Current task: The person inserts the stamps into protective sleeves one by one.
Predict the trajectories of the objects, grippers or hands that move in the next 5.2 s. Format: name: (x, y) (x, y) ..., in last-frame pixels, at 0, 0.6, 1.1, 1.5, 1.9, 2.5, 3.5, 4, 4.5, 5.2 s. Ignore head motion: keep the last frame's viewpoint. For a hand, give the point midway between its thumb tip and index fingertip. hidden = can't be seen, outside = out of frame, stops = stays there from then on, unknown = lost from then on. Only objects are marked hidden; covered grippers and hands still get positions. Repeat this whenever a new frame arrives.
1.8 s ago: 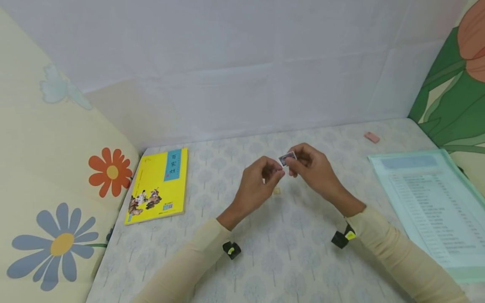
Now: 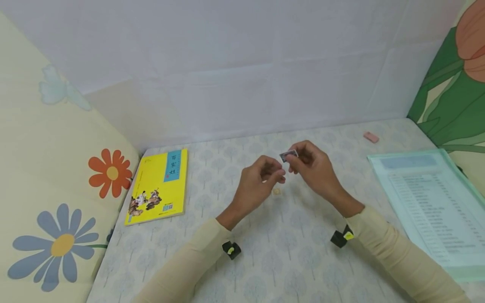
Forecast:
small dark postage stamp: (288, 156) (287, 158) (285, 159) (285, 160) (285, 160) (285, 161) (281, 164) (277, 165) stops
right hand: (272, 156) (271, 157) (269, 158) (269, 160) (269, 160) (269, 162) (271, 159) (266, 163) stops

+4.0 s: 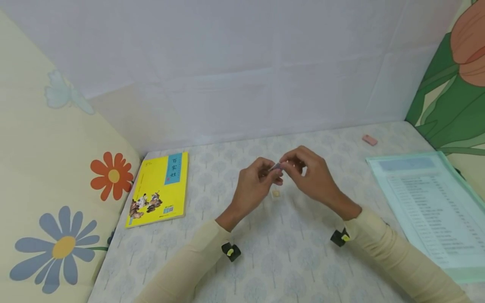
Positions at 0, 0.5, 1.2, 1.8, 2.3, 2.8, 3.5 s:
small dark postage stamp: (277, 167) (276, 167) (276, 170) (275, 170) (277, 170) (289, 175) (302, 186)
clear protective stamp sleeve: (275, 168) (276, 168) (276, 170) (275, 170) (277, 170) (289, 175) (302, 186)
right hand: (266, 165) (268, 164) (267, 167) (267, 169) (268, 167) (275, 167) (284, 177)

